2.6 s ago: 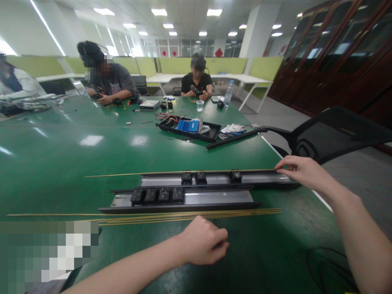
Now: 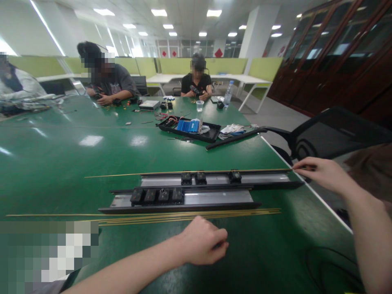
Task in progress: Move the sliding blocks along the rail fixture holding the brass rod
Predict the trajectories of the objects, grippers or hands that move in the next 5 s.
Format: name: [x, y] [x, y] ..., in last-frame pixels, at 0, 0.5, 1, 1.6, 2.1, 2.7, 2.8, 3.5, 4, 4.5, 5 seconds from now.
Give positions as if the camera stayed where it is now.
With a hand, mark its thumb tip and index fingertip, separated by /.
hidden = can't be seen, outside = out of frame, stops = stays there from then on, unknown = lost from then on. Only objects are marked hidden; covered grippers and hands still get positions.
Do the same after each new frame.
right hand: [293, 169]/[296, 167] [301, 170]/[299, 169] unknown

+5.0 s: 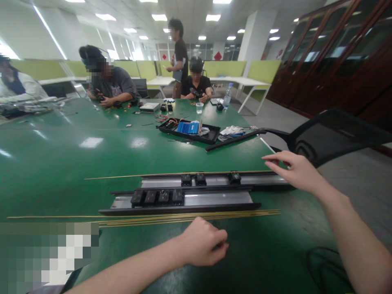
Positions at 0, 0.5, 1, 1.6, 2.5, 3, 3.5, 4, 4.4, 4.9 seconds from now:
right hand: [268, 164]/[263, 161] [243, 174]/[239, 174] [244, 173]/[241, 174] [244, 173]/[239, 174] [245, 173]/[238, 174] [244, 173]/[237, 174] [244, 173]/[237, 173] [245, 172]/[241, 173] [247, 172]/[243, 173] [248, 172]/[244, 173]

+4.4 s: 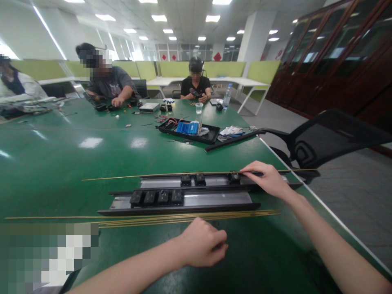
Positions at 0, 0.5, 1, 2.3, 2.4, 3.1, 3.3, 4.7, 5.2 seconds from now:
right hand: [245, 173]/[241, 173] [246, 173]/[243, 173] [248, 172]/[246, 173] [253, 172]/[251, 173] [253, 172]/[251, 173] [255, 172]/[254, 172] [257, 172]/[255, 172] [264, 172]/[263, 172] [266, 172]/[265, 172]

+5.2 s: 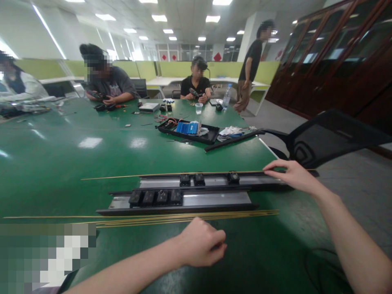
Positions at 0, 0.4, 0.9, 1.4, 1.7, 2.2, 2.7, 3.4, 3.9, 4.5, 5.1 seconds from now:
right hand: [265, 172]/[264, 172] [267, 172]/[267, 171] [270, 172]/[269, 171] [273, 171]/[273, 171] [274, 171]/[274, 171] [273, 171]/[273, 171] [272, 172]/[272, 172] [273, 172]/[272, 172] [275, 172]/[274, 172] [282, 172]/[281, 171] [289, 172]/[288, 171]

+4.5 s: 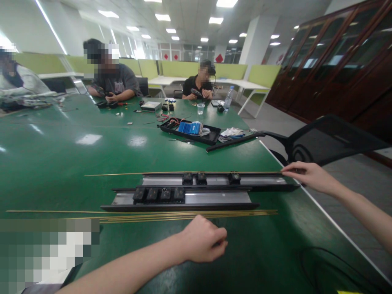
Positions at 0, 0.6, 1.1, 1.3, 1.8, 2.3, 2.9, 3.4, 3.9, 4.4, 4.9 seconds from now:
right hand: [283, 173]/[281, 173] [289, 174]/[287, 173] [292, 174]/[290, 173] [293, 175]/[291, 174] [298, 175]/[296, 173] [306, 175]/[304, 173] [311, 175]/[312, 174] [312, 173]/[313, 172] stops

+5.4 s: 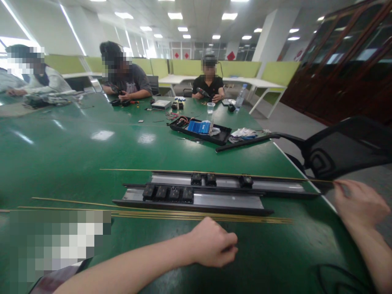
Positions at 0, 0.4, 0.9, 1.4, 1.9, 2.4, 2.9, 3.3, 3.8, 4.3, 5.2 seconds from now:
right hand: [336, 184]/[336, 180] [335, 184]/[335, 180] [335, 183]/[335, 180] [334, 184]/[334, 180] [338, 183]/[340, 179] [343, 185]/[350, 178] [340, 182]/[351, 180] [340, 181]/[351, 180] [351, 183]/[349, 178] [321, 165]/[318, 159] [259, 175]/[254, 174]

